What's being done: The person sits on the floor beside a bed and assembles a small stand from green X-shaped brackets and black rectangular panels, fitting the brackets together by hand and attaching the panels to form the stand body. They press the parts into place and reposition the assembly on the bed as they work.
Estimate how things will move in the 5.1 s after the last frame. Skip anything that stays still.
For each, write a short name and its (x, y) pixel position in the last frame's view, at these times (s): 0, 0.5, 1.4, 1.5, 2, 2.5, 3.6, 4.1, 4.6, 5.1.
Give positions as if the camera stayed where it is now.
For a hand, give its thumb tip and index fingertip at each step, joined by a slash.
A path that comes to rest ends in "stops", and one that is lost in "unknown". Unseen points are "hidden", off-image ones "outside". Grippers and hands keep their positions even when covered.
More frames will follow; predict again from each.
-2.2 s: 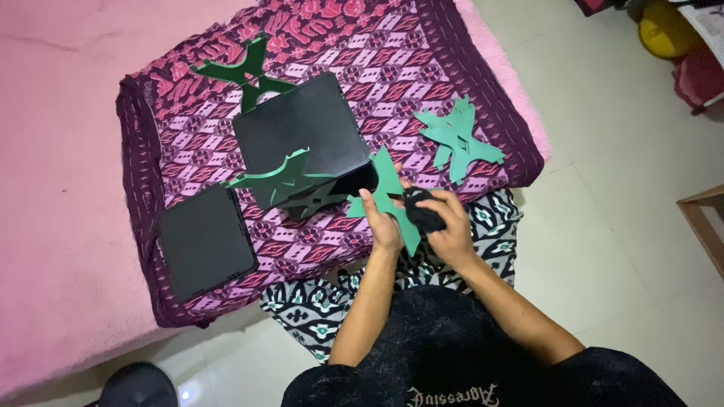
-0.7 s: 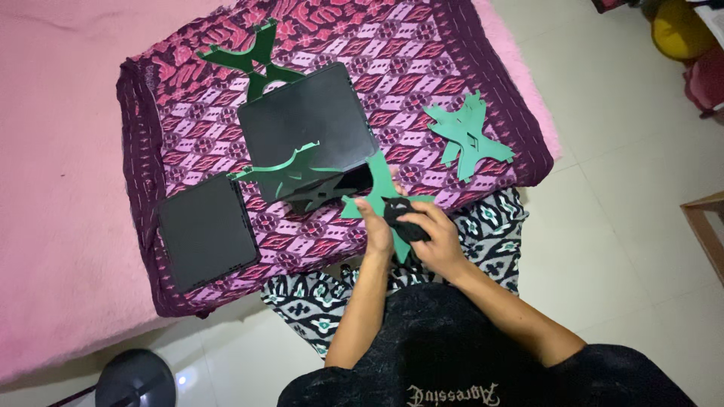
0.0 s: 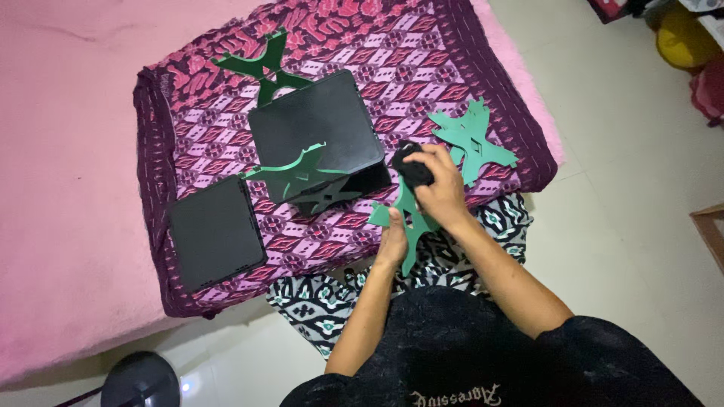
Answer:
green X-shaped bracket: (407, 217) (395, 181) (366, 204) (369, 206) (369, 206) (371, 208) (396, 180) (382, 184) (380, 184) (379, 176)
black cloth: (412, 166) (391, 203) (406, 232) (415, 220) (406, 184) (378, 185) (391, 206) (406, 206) (394, 229) (389, 203)
left hand: (392, 209)/(414, 205) (366, 215)/(398, 175) (336, 207)/(357, 171) (347, 209)/(362, 172) (337, 214)/(360, 174) (351, 205)/(376, 174) (352, 193)/(398, 183) (334, 184)/(399, 177) (324, 195)/(385, 163) (340, 201)/(384, 161)
right hand: (420, 181)/(410, 159) (396, 216)/(388, 200) (412, 247)/(403, 228) (414, 232)/(408, 213) (411, 197)/(404, 178) (390, 202)/(377, 166) (390, 214)/(383, 188) (406, 217)/(396, 193) (399, 240)/(387, 215) (386, 209)/(379, 193)

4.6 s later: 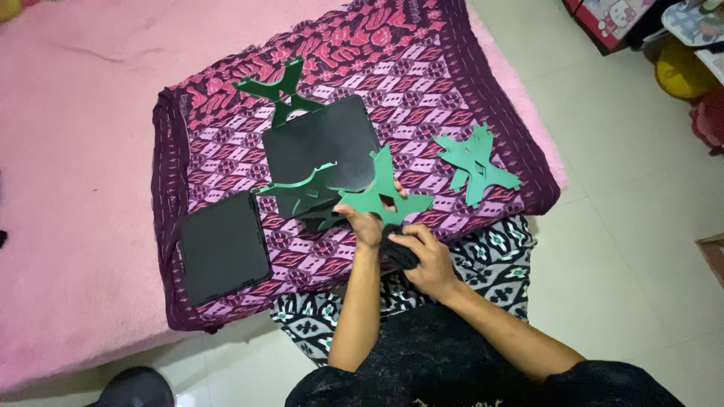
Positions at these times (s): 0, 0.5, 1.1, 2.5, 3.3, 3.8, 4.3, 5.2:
green X-shaped bracket: (386, 202) (385, 195) (384, 199) (373, 202) (369, 195) (368, 200) (373, 194) (378, 202)
black cloth: (398, 248) (394, 222) (407, 213) (407, 207) (388, 191) (416, 183) (393, 184) (405, 191)
left hand: (331, 212)/(390, 183) (346, 218)/(390, 181) (361, 218)/(388, 180) (363, 192)/(370, 181) (380, 192)/(383, 176) (355, 200)/(369, 181) (374, 193)/(381, 173) (366, 213)/(382, 176)
right hand: (403, 258)/(392, 233) (391, 228)/(385, 212) (404, 223)/(401, 200) (404, 217)/(399, 195) (389, 204)/(381, 180) (414, 194)/(410, 171) (385, 195)/(384, 169) (409, 207)/(399, 177)

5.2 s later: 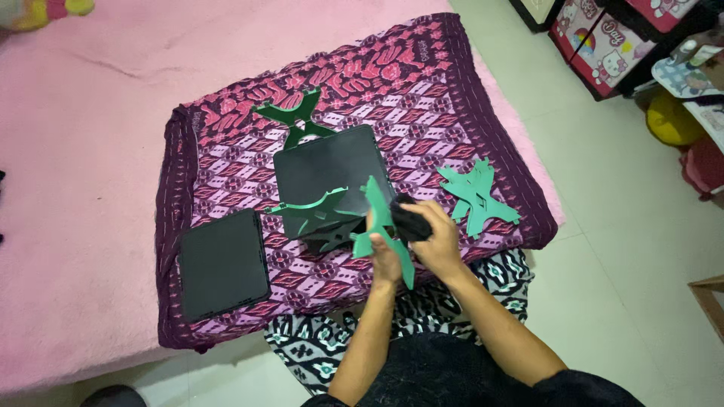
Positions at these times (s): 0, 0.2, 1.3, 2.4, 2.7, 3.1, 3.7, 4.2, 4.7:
green X-shaped bracket: (382, 228) (384, 243) (379, 225) (391, 188) (384, 202) (385, 214) (376, 218) (393, 228) (370, 216)
black cloth: (409, 219) (395, 209) (422, 218) (392, 215) (392, 223) (411, 235) (399, 226) (407, 182) (394, 250)
left hand: (371, 239)/(386, 203) (391, 244)/(396, 204) (347, 238)/(375, 198) (354, 218)/(399, 199) (345, 216)/(403, 201) (335, 215)/(394, 192) (335, 224)/(382, 200) (353, 232)/(393, 208) (321, 229)/(369, 189)
right hand: (412, 235)/(404, 205) (395, 225)/(391, 196) (415, 225)/(416, 204) (390, 226)/(387, 203) (396, 237)/(384, 215) (414, 247)/(404, 223) (401, 236)/(390, 213) (405, 193)/(403, 168) (393, 263)/(386, 238)

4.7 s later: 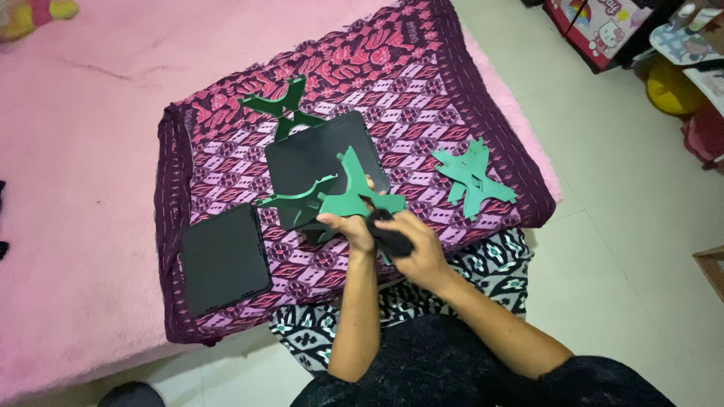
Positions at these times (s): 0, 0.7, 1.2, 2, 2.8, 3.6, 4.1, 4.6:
green X-shaped bracket: (364, 202) (370, 208) (373, 207) (382, 204) (385, 202) (385, 203) (379, 200) (383, 210)
black cloth: (389, 234) (398, 216) (421, 206) (418, 208) (414, 199) (422, 220) (396, 223) (424, 213)
left hand: (316, 218)/(363, 175) (333, 231)/(377, 177) (328, 240)/(367, 172) (353, 226)/(390, 181) (362, 224)/(394, 179) (342, 211)/(391, 173) (334, 212)/(386, 189) (337, 215)/(393, 197)
right hand: (389, 248)/(380, 223) (394, 227)/(388, 203) (414, 214)/(412, 191) (409, 217)/(408, 196) (405, 209)/(407, 186) (415, 231)/(411, 207) (398, 234)/(388, 209) (420, 223)/(415, 201)

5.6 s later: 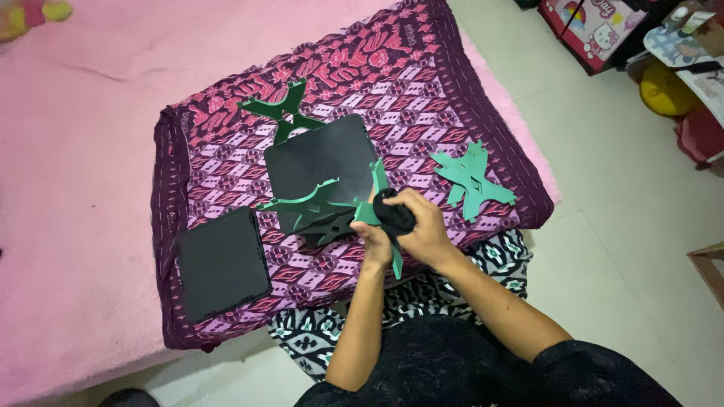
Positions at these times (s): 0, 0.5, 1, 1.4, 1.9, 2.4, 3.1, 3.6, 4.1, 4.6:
green X-shaped bracket: (377, 211) (378, 209) (380, 207) (363, 203) (364, 203) (358, 206) (367, 210) (373, 213) (379, 211) (381, 204)
black cloth: (393, 214) (397, 230) (432, 215) (390, 234) (393, 255) (420, 201) (402, 222) (400, 229) (410, 219) (418, 227)
left hand: (353, 226)/(384, 183) (344, 227)/(387, 185) (342, 227)/(366, 167) (315, 230)/(353, 166) (306, 234)/(351, 164) (309, 235)/(348, 169) (322, 245)/(367, 184) (330, 238)/(387, 191) (348, 237)/(383, 180) (369, 250)/(380, 168)
right hand: (390, 222)/(388, 200) (396, 242)/(386, 221) (422, 223)/(420, 204) (391, 247)/(383, 225) (388, 262)/(384, 243) (417, 208)/(411, 186) (398, 233)/(396, 208) (412, 247)/(386, 214) (402, 230)/(396, 205) (409, 216)/(400, 208)

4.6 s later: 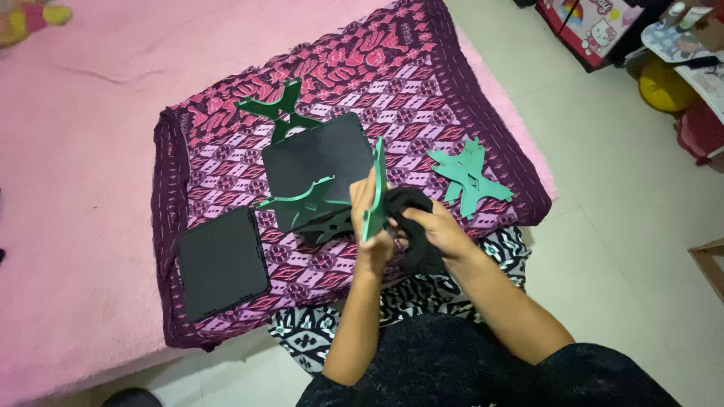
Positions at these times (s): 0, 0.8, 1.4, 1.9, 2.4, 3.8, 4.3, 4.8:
green X-shaped bracket: (376, 200) (359, 200) (378, 189) (372, 209) (382, 222) (344, 205) (372, 207) (370, 195)
black cloth: (414, 224) (388, 257) (382, 215) (402, 223) (384, 183) (389, 219) (400, 208) (435, 201)
left hand: (364, 245)/(376, 165) (296, 218)/(357, 174) (345, 224)/(387, 190) (335, 227)/(380, 190) (366, 245)/(379, 189) (296, 241)/(342, 178) (325, 230)/(365, 181) (325, 195)/(369, 175)
right hand: (405, 213)/(396, 205) (377, 266)/(378, 242) (374, 222)/(371, 199) (401, 232)/(391, 210) (374, 193)/(376, 166) (395, 231)/(377, 201) (393, 214)/(391, 186) (427, 186)/(422, 183)

